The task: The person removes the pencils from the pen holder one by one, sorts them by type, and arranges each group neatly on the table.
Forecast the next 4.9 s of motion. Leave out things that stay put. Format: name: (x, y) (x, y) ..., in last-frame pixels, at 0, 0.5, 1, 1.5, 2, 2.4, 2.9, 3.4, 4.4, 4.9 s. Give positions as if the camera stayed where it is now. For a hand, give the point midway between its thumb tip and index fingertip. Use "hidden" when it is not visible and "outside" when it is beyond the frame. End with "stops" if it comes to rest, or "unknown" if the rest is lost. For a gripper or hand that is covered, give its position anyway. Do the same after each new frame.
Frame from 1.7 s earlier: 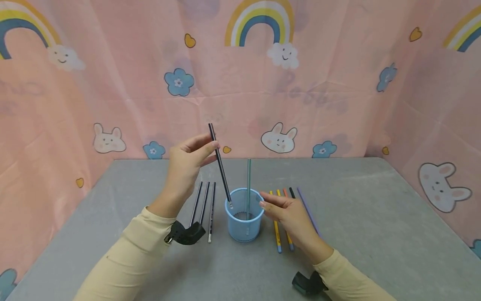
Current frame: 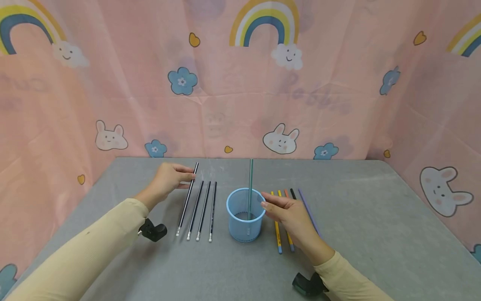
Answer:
black striped pencil: (187, 199) (186, 206) stops
green striped pencil: (250, 191) (250, 191) (250, 191) (250, 191) (250, 191) (250, 191) (250, 191) (250, 190) (250, 187) (243, 176)
left hand: (202, 173) (202, 181) (201, 184) (200, 186) (200, 187) (203, 174) (239, 168) (256, 167) (260, 167) (249, 148)

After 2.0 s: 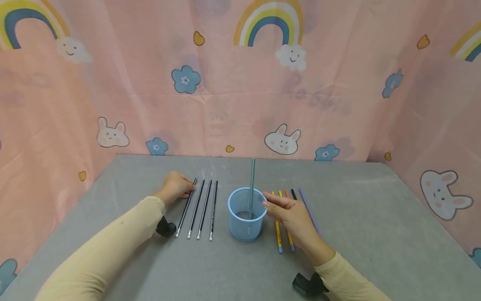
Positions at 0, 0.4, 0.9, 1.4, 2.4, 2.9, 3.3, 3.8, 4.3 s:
green striped pencil: (253, 190) (253, 190) (253, 190) (252, 190) (252, 187) (246, 176) (241, 166) (217, 173) (191, 187)
left hand: (202, 186) (205, 173) (241, 168) (258, 167) (262, 167) (253, 149) (248, 137) (227, 142) (208, 160)

